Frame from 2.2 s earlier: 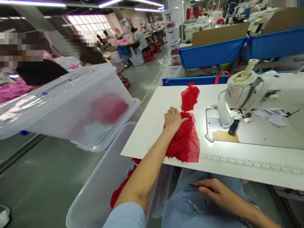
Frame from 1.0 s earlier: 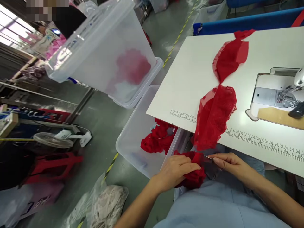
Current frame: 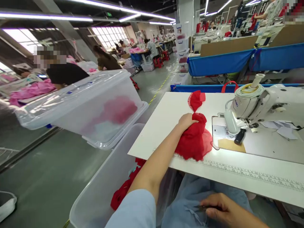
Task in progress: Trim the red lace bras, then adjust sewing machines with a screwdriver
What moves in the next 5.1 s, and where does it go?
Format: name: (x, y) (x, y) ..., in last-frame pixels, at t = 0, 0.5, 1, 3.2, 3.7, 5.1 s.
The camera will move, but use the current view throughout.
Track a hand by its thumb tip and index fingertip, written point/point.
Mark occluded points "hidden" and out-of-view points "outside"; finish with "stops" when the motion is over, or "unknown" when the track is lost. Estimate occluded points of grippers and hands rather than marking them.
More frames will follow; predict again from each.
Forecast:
bunch of red lace bra pieces: (194, 139) (175, 201) (180, 183) (198, 138) (180, 208) (196, 153)
red-handled thread snips: (203, 207) (201, 168) (203, 168) (209, 162) (193, 184) (215, 158)
left hand: (198, 123)/(194, 122) (175, 201)/(177, 171) (173, 177)/(174, 180) (203, 120)/(200, 118) (172, 210)/(178, 188) (200, 129)/(194, 124)
right hand: (208, 211)/(199, 211) (196, 169)/(185, 168) (197, 171)/(187, 170) (209, 161)/(209, 170) (196, 188)/(197, 202) (210, 163)/(202, 158)

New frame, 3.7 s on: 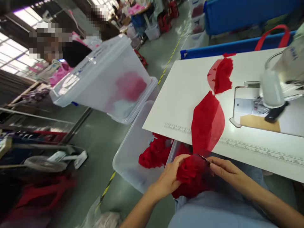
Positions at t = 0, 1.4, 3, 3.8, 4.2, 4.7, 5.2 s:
bunch of red lace bra pieces: (191, 176) (210, 130) (211, 145) (185, 189) (184, 188) (185, 190) (196, 156)
red lace bra cup piece: hidden hidden (224, 82) (197, 140) (196, 137) (196, 137) hidden
red lace bra cup piece: hidden hidden (225, 55) (210, 95) (216, 90) stops
red-handled thread snips: (206, 160) (234, 137) hidden (202, 173) (194, 138) (195, 173) (227, 128)
left hand: (184, 176)/(189, 160) (217, 104)/(210, 98) (209, 118)/(212, 111) (181, 196)/(184, 196) (185, 197)/(180, 195) (186, 198)/(181, 198) (197, 133)/(196, 131)
right hand: (208, 164)/(209, 175) (228, 142)/(217, 135) unknown

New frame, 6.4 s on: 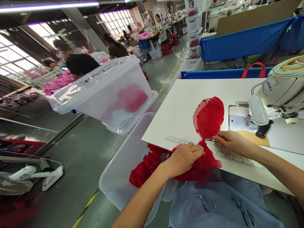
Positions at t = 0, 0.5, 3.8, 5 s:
bunch of red lace bra pieces: (199, 163) (202, 169) outside (240, 186)
red-handled thread snips: (212, 140) (211, 146) outside outside
pale rubber band: hidden hidden outside (210, 161)
left hand: (190, 155)/(201, 157) (200, 161)/(205, 163) outside (213, 186)/(218, 162)
right hand: (213, 136)/(219, 143) (209, 141)/(217, 148) unknown

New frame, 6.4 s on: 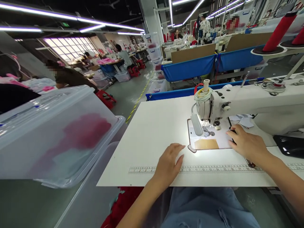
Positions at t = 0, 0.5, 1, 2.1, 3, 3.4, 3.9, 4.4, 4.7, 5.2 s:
left hand: (180, 154)/(185, 147) (187, 133)/(193, 132) (197, 138)/(197, 138) (192, 133)/(193, 135) stops
right hand: (230, 138)/(228, 138) (209, 132)/(208, 132) (195, 138)/(196, 140) (196, 145)/(203, 151) (194, 151)/(197, 157) stops

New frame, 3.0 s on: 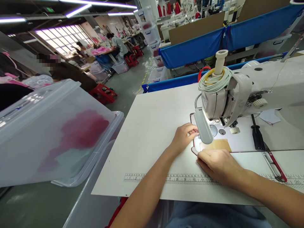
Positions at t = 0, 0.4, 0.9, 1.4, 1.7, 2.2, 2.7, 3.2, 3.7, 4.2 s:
left hand: (197, 134)/(202, 133) (197, 134)/(201, 133) (197, 134)/(201, 134) (197, 134)/(201, 134) (197, 134)/(201, 134) (197, 134)/(201, 134) (197, 134)/(201, 135) (197, 135)/(201, 134) (201, 146)/(204, 148) (210, 154)/(207, 153)
right hand: (200, 157)/(205, 164) (200, 158)/(205, 165) (201, 157)/(205, 164) (200, 157)/(205, 164) (200, 157)/(204, 164) (200, 157)/(204, 164) (200, 157)/(204, 164) (200, 157)/(204, 164) (202, 143)/(207, 144) (210, 149)/(216, 158)

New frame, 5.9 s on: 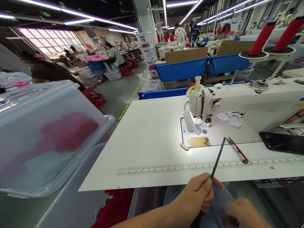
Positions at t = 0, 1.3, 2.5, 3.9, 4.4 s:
black-handled screwdriver: (213, 174) (169, 127) (174, 130) (165, 134) (165, 131)
left hand: (215, 176)/(222, 190) (170, 127)/(172, 129) (170, 133)/(174, 127) (164, 135)/(173, 130) (170, 129)/(172, 130)
right hand: (228, 198)/(232, 203) (210, 142)/(211, 141) (214, 141)/(214, 141) (209, 141)/(209, 140) (177, 135)/(173, 136)

